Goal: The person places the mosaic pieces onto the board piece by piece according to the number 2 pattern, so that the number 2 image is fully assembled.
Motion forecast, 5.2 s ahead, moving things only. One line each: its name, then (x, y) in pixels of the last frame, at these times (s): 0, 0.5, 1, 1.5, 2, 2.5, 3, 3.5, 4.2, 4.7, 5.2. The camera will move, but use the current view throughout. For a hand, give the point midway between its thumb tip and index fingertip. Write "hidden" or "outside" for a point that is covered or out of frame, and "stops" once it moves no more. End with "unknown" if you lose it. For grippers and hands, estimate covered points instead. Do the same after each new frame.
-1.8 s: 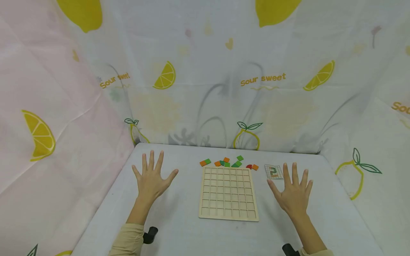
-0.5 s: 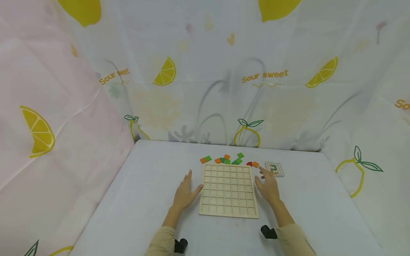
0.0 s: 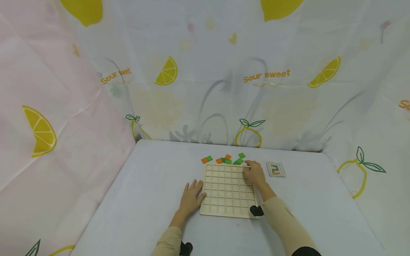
green quarter-circle tile: (224, 160) (224, 160) (224, 160) (224, 159) (224, 159) (230, 156) (243, 163) (244, 165) (239, 170) stops
right hand: (241, 166) (219, 162) (217, 162) (218, 161) (220, 161) (223, 157) (236, 164) (239, 167) (238, 168) (240, 169) (236, 172)

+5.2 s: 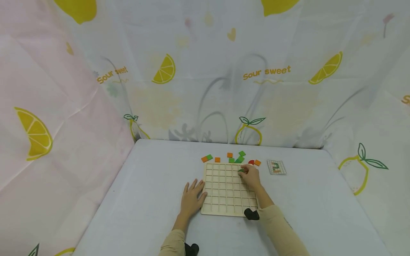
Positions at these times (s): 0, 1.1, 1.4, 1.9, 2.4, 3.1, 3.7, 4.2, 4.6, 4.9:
right hand: (237, 171) (234, 173) (234, 174) (239, 174) (234, 174) (227, 175) (230, 174) (231, 175) (231, 177) (232, 181)

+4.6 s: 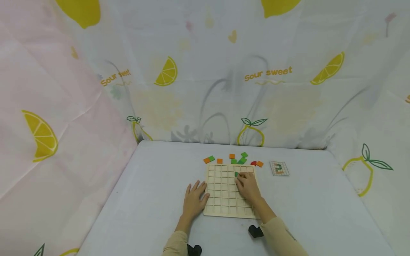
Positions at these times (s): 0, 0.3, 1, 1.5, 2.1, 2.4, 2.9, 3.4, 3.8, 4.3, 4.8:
right hand: (233, 178) (235, 182) (237, 180) (246, 179) (233, 176) (231, 174) (231, 171) (236, 173) (243, 161) (241, 159) (247, 158)

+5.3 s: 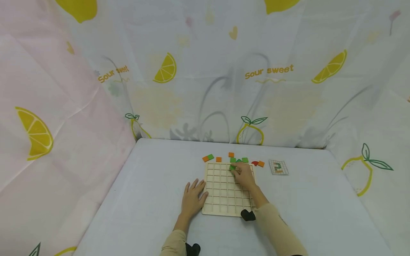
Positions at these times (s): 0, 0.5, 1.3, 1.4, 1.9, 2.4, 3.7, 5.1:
orange square tile: (261, 164) (261, 164) (261, 164) (261, 164) (261, 164) (261, 166) (224, 172) (223, 172)
right hand: (228, 168) (224, 174) (228, 175) (233, 172) (258, 164) (257, 166) (219, 173) (219, 174)

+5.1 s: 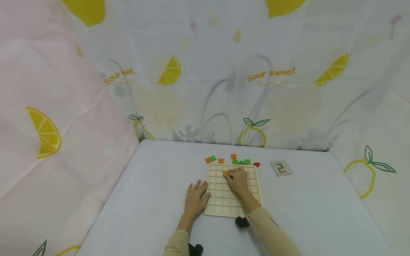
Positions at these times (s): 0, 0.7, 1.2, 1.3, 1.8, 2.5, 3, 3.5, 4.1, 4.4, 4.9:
green square tile: (247, 161) (247, 161) (247, 161) (247, 161) (246, 162) (250, 160) (253, 161) (254, 161) (242, 177) (239, 180) (239, 181)
right hand: (221, 175) (237, 168) (247, 162) (245, 162) (243, 163) (243, 160) (250, 161) (251, 161) (238, 177) (235, 180) (234, 181)

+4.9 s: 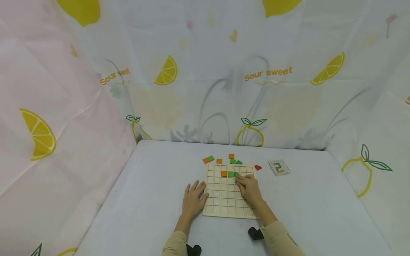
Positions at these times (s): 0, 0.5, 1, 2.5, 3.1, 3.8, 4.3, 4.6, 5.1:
right hand: (232, 181) (230, 181) (233, 181) (235, 161) (239, 162) (247, 158) (236, 162) stops

